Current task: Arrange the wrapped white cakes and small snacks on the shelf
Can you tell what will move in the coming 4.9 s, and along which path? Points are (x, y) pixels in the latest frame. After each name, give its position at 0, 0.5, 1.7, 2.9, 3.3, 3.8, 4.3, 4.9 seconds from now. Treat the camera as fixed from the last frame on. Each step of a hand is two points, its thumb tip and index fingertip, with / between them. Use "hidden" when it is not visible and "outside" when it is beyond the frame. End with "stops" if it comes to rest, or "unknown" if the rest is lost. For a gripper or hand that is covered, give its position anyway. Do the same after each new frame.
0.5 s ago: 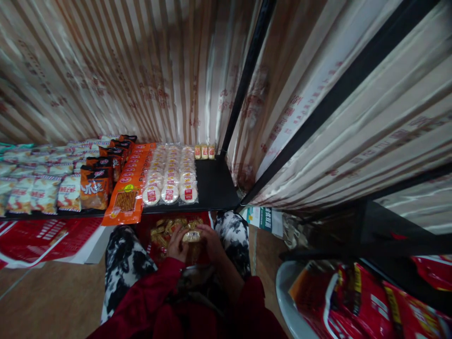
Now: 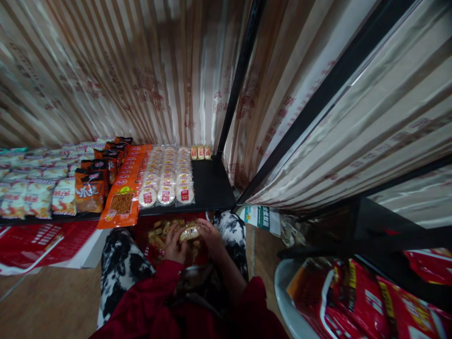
small yellow wrapped snack with red label: (189, 234) (199, 229) (200, 218) (202, 204) (206, 197) (210, 175) (216, 163) (218, 155)
left hand: (182, 239)/(185, 229) (191, 239)/(194, 228) (196, 225)/(195, 222) (195, 199)/(195, 195) (202, 189)/(200, 184) (207, 171)/(205, 167) unknown
right hand: (197, 228)/(198, 221) (204, 221)/(205, 217) unknown

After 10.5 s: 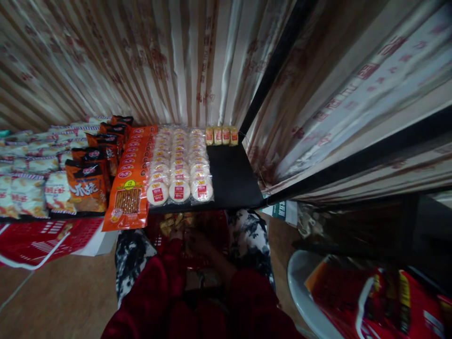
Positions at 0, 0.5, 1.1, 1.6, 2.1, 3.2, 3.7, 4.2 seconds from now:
small yellow wrapped snack with red label: hidden hidden (192, 235) (193, 237) (200, 236) (208, 225) (217, 220) (214, 214)
right hand: (188, 241)/(183, 241) (200, 238)/(193, 232) (200, 230)/(196, 226) (203, 231)/(201, 224) (209, 233)/(204, 225) (218, 226)/(213, 222) (227, 211)/(224, 215) (224, 211)/(220, 210)

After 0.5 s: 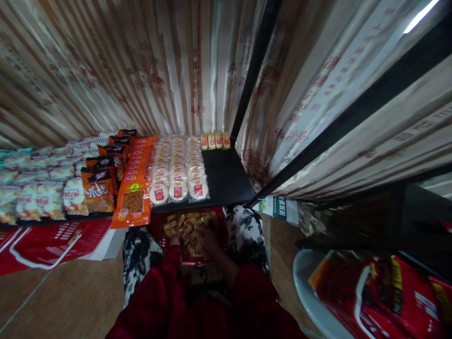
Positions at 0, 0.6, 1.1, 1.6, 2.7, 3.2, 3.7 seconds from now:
small yellow wrapped snack with red label: hidden (192, 233) (192, 234) (199, 232) (204, 219) (212, 214) (209, 208)
left hand: (185, 228)/(186, 226) (185, 237)/(187, 232) (187, 239)/(188, 232) (193, 237)/(193, 228) (197, 222)/(200, 214) (203, 218)/(205, 214) (203, 200)/(204, 203)
right hand: (200, 237)/(193, 232) (199, 228)/(196, 225) (202, 228)/(200, 222) (206, 228)/(202, 222) (212, 219)/(209, 217) (219, 204)/(218, 209) (218, 206)/(214, 205)

